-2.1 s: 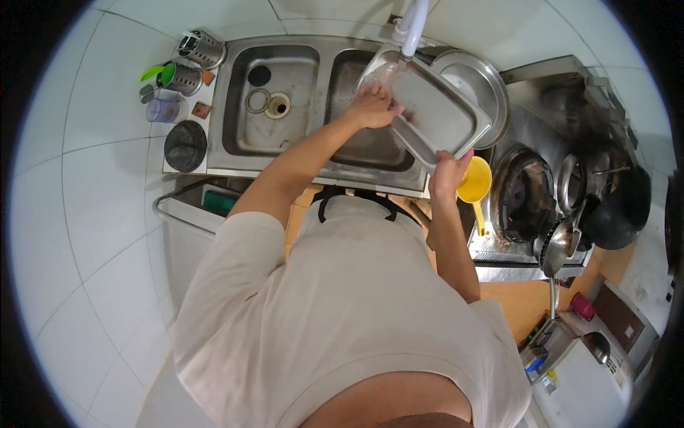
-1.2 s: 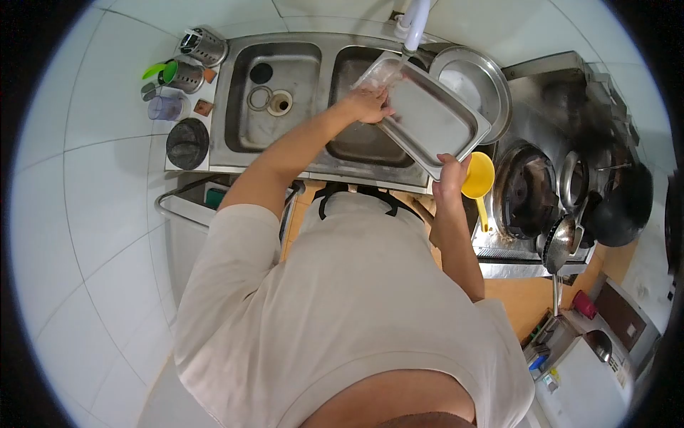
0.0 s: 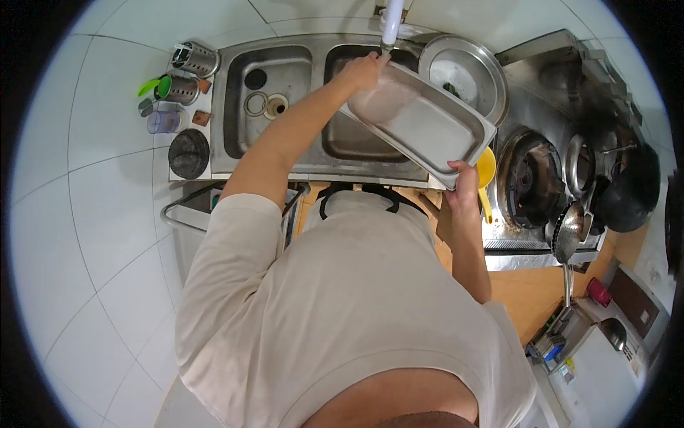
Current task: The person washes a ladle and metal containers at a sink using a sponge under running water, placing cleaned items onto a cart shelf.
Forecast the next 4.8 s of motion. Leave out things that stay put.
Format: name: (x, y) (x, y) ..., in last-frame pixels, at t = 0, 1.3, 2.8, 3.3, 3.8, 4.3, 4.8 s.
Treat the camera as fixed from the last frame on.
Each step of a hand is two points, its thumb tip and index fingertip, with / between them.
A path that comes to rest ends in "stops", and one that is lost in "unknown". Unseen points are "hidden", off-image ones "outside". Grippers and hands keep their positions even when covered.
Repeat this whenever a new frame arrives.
rectangular stainless steel pan: (419, 120) (439, 108) (421, 117) (413, 118) (414, 119) (415, 117) (432, 110)
left hand: (386, 84)/(383, 58) (390, 66)/(381, 63) (384, 76)/(360, 56) (365, 74)/(370, 50) (388, 87)/(371, 41) (372, 72)/(375, 37) (382, 89)/(383, 82)
right hand: (451, 161)/(450, 155) (466, 168)/(495, 147) (435, 168)/(446, 152) (432, 171)/(441, 156) (430, 167)/(442, 151) (437, 167)/(451, 151) (451, 170)/(484, 146)

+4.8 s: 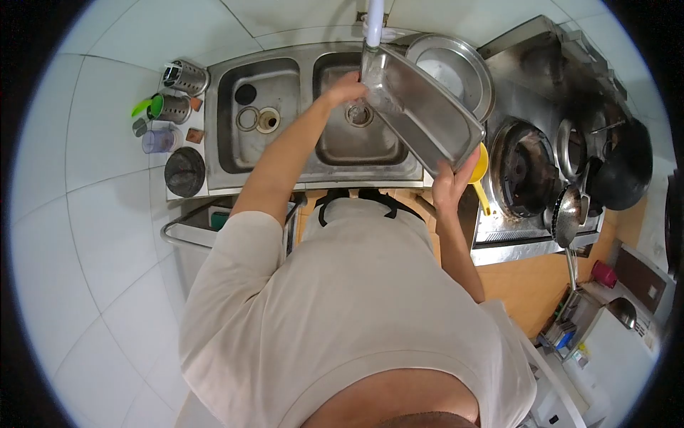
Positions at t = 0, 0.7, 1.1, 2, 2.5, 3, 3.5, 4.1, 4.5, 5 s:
rectangular stainless steel pan: (420, 108) (427, 120) (418, 124) (440, 118) (442, 113) (385, 99) (320, 102) (322, 113) (314, 118) (319, 100)
left hand: (370, 93)/(370, 86) (373, 93)/(372, 81) (359, 96)/(352, 86) (399, 79)/(397, 74) (390, 82)/(372, 76) (316, 105)/(318, 94) (298, 148)/(279, 123) (312, 157)/(288, 142) (308, 160)/(284, 150) (306, 155)/(291, 132)
right hand: (444, 164)/(474, 137) (451, 171)/(473, 147) (444, 167)/(459, 145) (469, 177)/(490, 161) (471, 162)/(480, 150) (449, 123)/(457, 111) (431, 95)/(439, 74) (433, 76)/(428, 78) (432, 108)/(422, 93) (426, 75)/(430, 72)

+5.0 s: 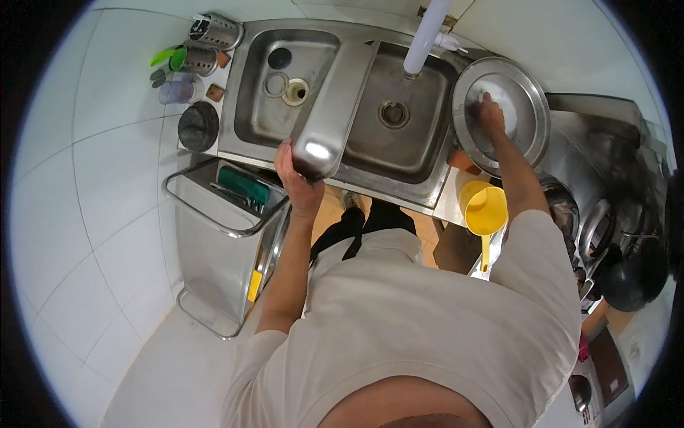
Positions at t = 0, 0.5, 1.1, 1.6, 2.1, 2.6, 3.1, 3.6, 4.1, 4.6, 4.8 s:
rectangular stainless steel pan: (336, 109) (279, 150) (281, 201) (270, 198) (257, 198) (259, 216) (265, 217) (249, 200) (250, 208) (232, 198) (237, 190)
dark green scouring cloth: (479, 111) (453, 154) (281, 189) (269, 171) (228, 201) (220, 199) (216, 231) (246, 238) (253, 191) (223, 236) (232, 239)
left hand: (307, 167)/(290, 146) (265, 200)/(249, 180) (253, 239)/(250, 212) (240, 226)/(236, 208) (228, 228)/(228, 209) (222, 240)/(222, 214) (252, 248)/(238, 217) (234, 238)/(212, 209) (246, 250)/(218, 219) (237, 246)/(204, 214) (236, 242)/(211, 212)
right hand: (480, 100)/(485, 98) (454, 140)/(450, 125) (239, 184)/(269, 171) (286, 171)/(280, 157) (233, 207)/(237, 178) (209, 209)/(219, 196) (217, 244)/(218, 218) (259, 241)/(253, 220) (264, 194)/(244, 177) (231, 241)/(240, 235) (241, 242)/(250, 232)

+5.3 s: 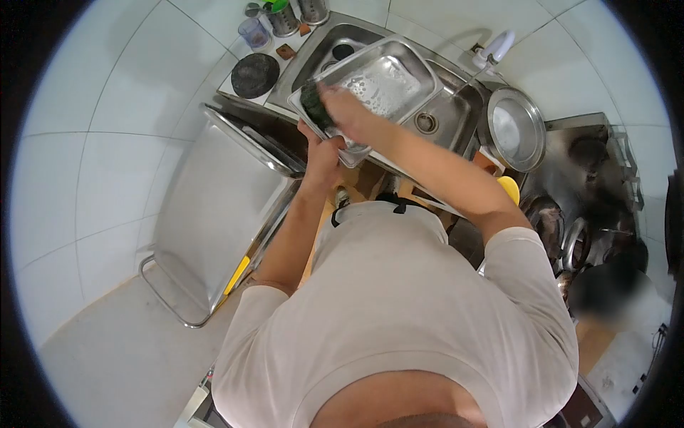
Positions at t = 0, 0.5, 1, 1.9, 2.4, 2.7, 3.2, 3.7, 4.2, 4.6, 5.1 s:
rectangular stainless steel pan: (367, 96) (359, 106) (340, 100) (382, 68) (405, 79) (408, 89) (394, 82) (384, 96) (417, 101) (421, 105) (425, 101)
dark green scouring cloth: (315, 103) (351, 55) (394, 51) (351, 85) (387, 101) (410, 82) (367, 90) (441, 106) (505, 137) (512, 138) (512, 138)
left hand: (341, 141)/(317, 113) (337, 155)/(305, 119) (318, 148)/(279, 114) (356, 112)/(333, 78) (385, 120)/(368, 82) (389, 129)/(364, 90) (367, 120)/(347, 86) (358, 128)/(339, 99) (397, 123)/(378, 99) (403, 117)/(383, 98) (409, 112)/(390, 91)
right hand: (305, 97)/(320, 91) (357, 63)/(353, 38) (389, 61)/(403, 45) (352, 112)/(337, 89) (387, 105)/(393, 95) (407, 87)/(418, 80) (362, 106)/(357, 92) (439, 102)/(444, 103) (503, 117)/(506, 118) (443, 72)/(444, 81) (461, 58)/(449, 63)

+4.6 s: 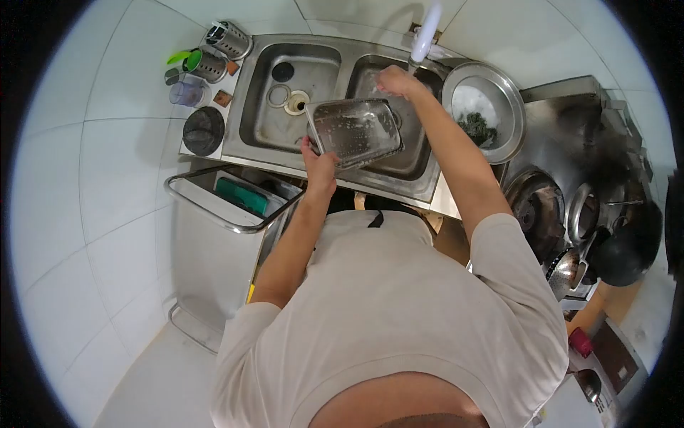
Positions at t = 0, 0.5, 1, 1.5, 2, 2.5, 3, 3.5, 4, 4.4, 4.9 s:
rectangular stainless steel pan: (354, 132) (355, 128) (364, 119) (366, 117) (361, 111) (377, 111) (377, 106) (372, 95) (367, 91) (369, 92) (376, 94)
left hand: (335, 156)/(313, 136) (337, 151)/(316, 128) (347, 141)/(325, 115) (347, 139)/(326, 113) (338, 135)/(316, 108) (358, 125)/(338, 101) (365, 113)/(349, 90) (353, 97)/(336, 85) (351, 93)/(326, 78) (347, 110)/(326, 84) (353, 112)/(335, 86)
right hand: (374, 77)/(381, 86) (390, 55)/(378, 66) (373, 60)/(365, 74) (384, 66)/(377, 71) (378, 55)/(364, 63) (377, 62)/(365, 71) (375, 65)/(367, 69) (374, 80)/(367, 88) (370, 81)/(363, 85) (365, 71)/(357, 82) (367, 90)/(359, 96)

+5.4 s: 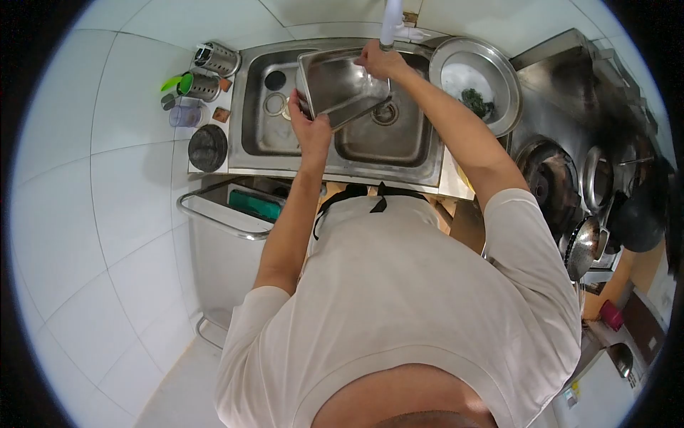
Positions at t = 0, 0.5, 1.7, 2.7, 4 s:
rectangular stainless steel pan: (343, 88) (349, 93) (383, 90) (403, 70) (384, 93)
left hand: (322, 112)/(298, 89) (326, 121)/(306, 96) (352, 101)/(347, 91) (355, 79)/(367, 80) (351, 90)/(360, 92)
right hand: (358, 76)/(356, 57) (334, 62)/(329, 77) (388, 73)/(381, 68) (442, 41)/(436, 44) (389, 63)/(386, 60)

